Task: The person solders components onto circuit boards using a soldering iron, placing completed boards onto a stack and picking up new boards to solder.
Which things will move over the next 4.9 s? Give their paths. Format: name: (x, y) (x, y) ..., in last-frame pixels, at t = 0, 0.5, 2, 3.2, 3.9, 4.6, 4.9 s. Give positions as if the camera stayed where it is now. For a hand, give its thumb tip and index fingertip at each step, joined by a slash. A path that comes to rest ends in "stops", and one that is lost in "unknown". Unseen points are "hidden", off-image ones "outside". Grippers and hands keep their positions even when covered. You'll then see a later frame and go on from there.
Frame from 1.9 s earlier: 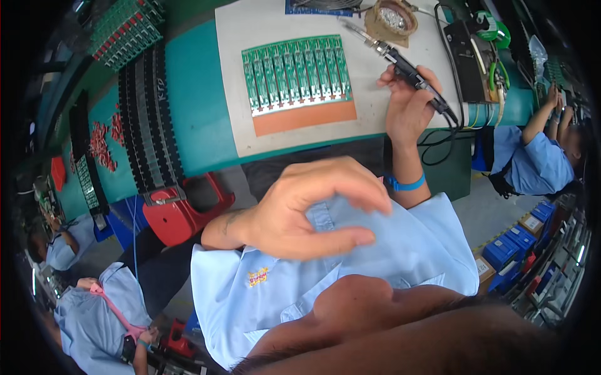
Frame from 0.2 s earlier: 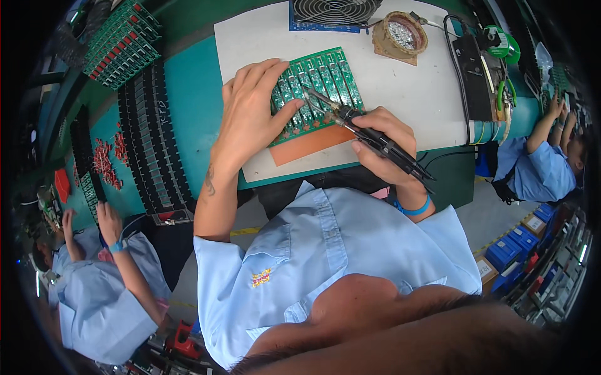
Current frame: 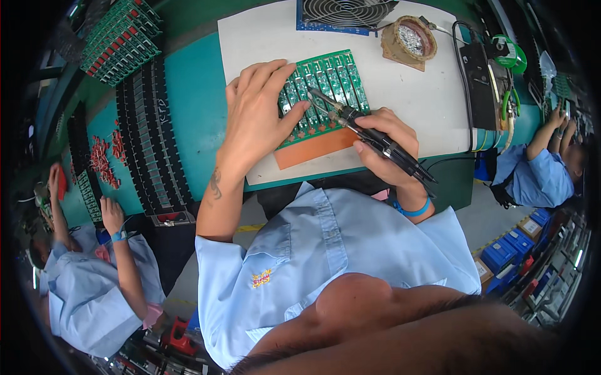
black soldering iron: (374, 139) (371, 138) (362, 138) (363, 138) (435, 116) (359, 141) (355, 138)
left hand: (301, 105)/(293, 70) (301, 106)/(294, 71) (294, 108)/(285, 74) (292, 106)/(285, 72) (292, 107)/(283, 73) (287, 111)/(279, 75) (286, 112)/(278, 78)
right hand: (356, 147)/(356, 123) (355, 146)/(355, 122) (347, 148)/(345, 125) (346, 146)/(343, 123) (401, 124)/(421, 101) (342, 150)/(342, 126) (338, 147)/(336, 124)

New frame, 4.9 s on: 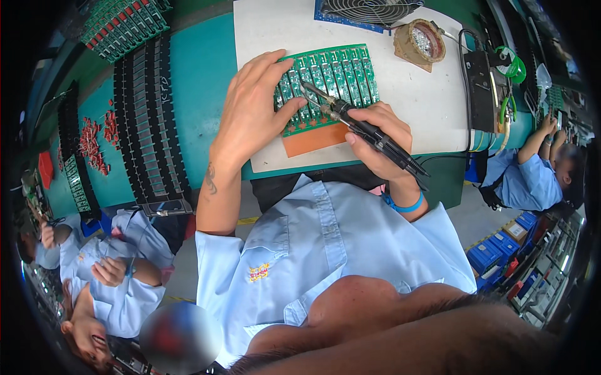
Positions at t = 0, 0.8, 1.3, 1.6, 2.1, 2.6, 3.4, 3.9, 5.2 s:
black soldering iron: (365, 130) (374, 134) (362, 133) (359, 131) (364, 132) (353, 131) (352, 130) (361, 135) (436, 103)
left hand: (295, 100)/(291, 65) (294, 100)/(289, 64) (290, 102)/(283, 67) (288, 103)/(284, 67) (289, 101)/(283, 65) (283, 104)/(272, 65) unknown
right hand: (347, 139)/(348, 115) (354, 144)/(357, 118) (348, 143)/(346, 118) (344, 141)/(341, 116) (349, 142)/(347, 117) (339, 141)/(337, 117) (339, 141)/(335, 117) (346, 145)/(346, 119) (414, 104)/(435, 83)

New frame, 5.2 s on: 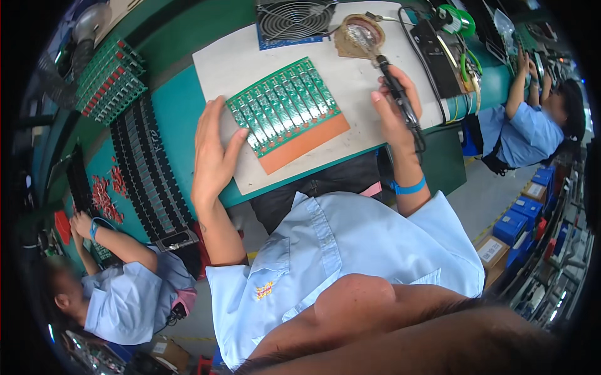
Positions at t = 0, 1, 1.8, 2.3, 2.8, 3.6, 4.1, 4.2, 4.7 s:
black soldering iron: (394, 87) (382, 118) (380, 135) (380, 133) (382, 133) (390, 87) (390, 92) (390, 91) (387, 98)
green circuit board panel: (283, 105) (283, 102) (272, 105) (272, 105) (273, 106) (273, 105) (274, 103) (270, 103) (247, 102)
orange backing plate: (304, 144) (277, 146) (279, 151) (277, 150) (277, 151) (277, 150) (256, 144) (246, 143) (205, 112)
left hand: (251, 135)/(233, 104) (322, 150)/(315, 119) (300, 111)/(311, 84) (299, 112)/(311, 84) (300, 112)/(312, 84) (301, 112)/(313, 82) (313, 130)/(309, 87) (303, 135)/(298, 93) (237, 158)/(209, 127)
right hand: (373, 95)/(388, 68) (363, 128)/(369, 100) (365, 143)/(363, 118) (366, 142)/(363, 116) (366, 142)/(364, 116) (369, 99)/(379, 70) (369, 103)/(382, 74) (369, 103)/(382, 74) (369, 115)/(375, 84)

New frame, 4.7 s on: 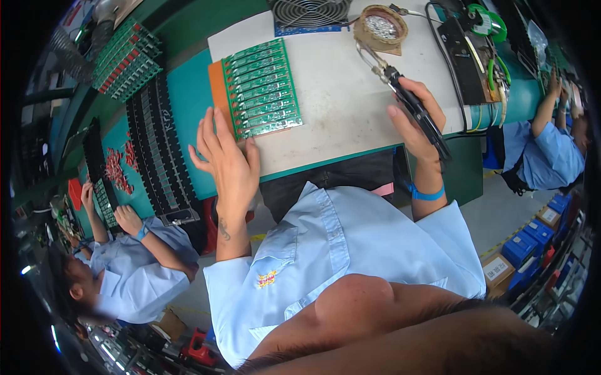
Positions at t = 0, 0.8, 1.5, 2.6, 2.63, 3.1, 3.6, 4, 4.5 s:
black soldering iron: (407, 97) (358, 145) (357, 145) (355, 137) (355, 137) (355, 128) (353, 128) (371, 120) (402, 101)
orange backing plate: (219, 96) (215, 66) (215, 67) (216, 67) (216, 67) (217, 67) (217, 68) hidden hidden
left hand: (248, 143)/(221, 110) (242, 80)/(222, 62) (244, 83)/(226, 65) (250, 86)/(230, 66) (250, 86)/(230, 66) (251, 88)/(232, 67) (251, 88)/(231, 67) (243, 82)/(223, 63) (242, 76)/(222, 58)
right hand: (386, 112)/(395, 81) (347, 159)/(336, 133) (346, 159)/(337, 132) (342, 151)/(336, 126) (343, 151)/(336, 126) (342, 143)/(337, 117) (341, 143)/(334, 117) (361, 134)/(357, 107) (376, 112)/(388, 79)

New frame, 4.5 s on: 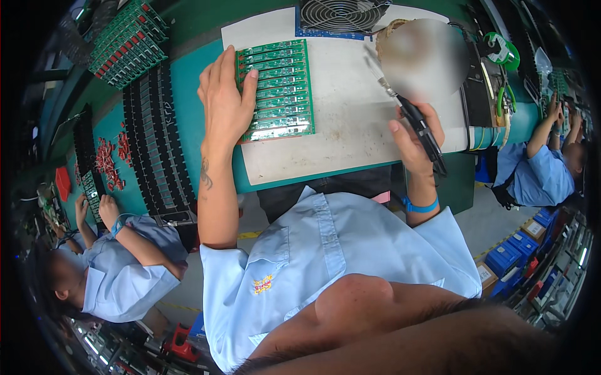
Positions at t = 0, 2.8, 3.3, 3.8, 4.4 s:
black soldering iron: (414, 117) (375, 141) (377, 133) (376, 131) (434, 109)
green circuit board panel: (275, 90) (288, 105) hidden hidden (287, 105)
left hand: (252, 73)/(232, 52) (271, 85)/(256, 65) unknown
right hand: (387, 125)/(403, 94) (362, 154)/(360, 126) (360, 144)/(359, 116) (360, 142)/(359, 116) (400, 119)/(417, 93)

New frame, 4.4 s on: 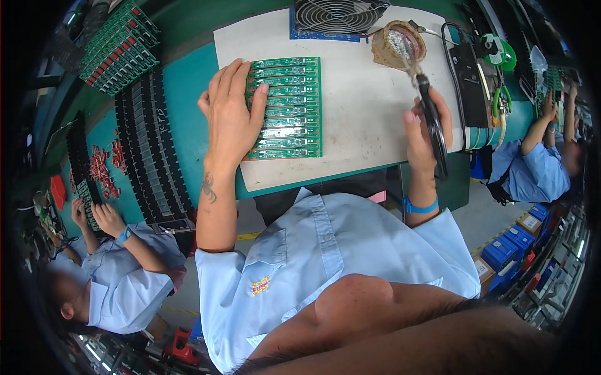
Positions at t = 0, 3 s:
black soldering iron: (430, 111) (377, 135)
right hand: (396, 121)/(414, 95) (362, 145)/(361, 118)

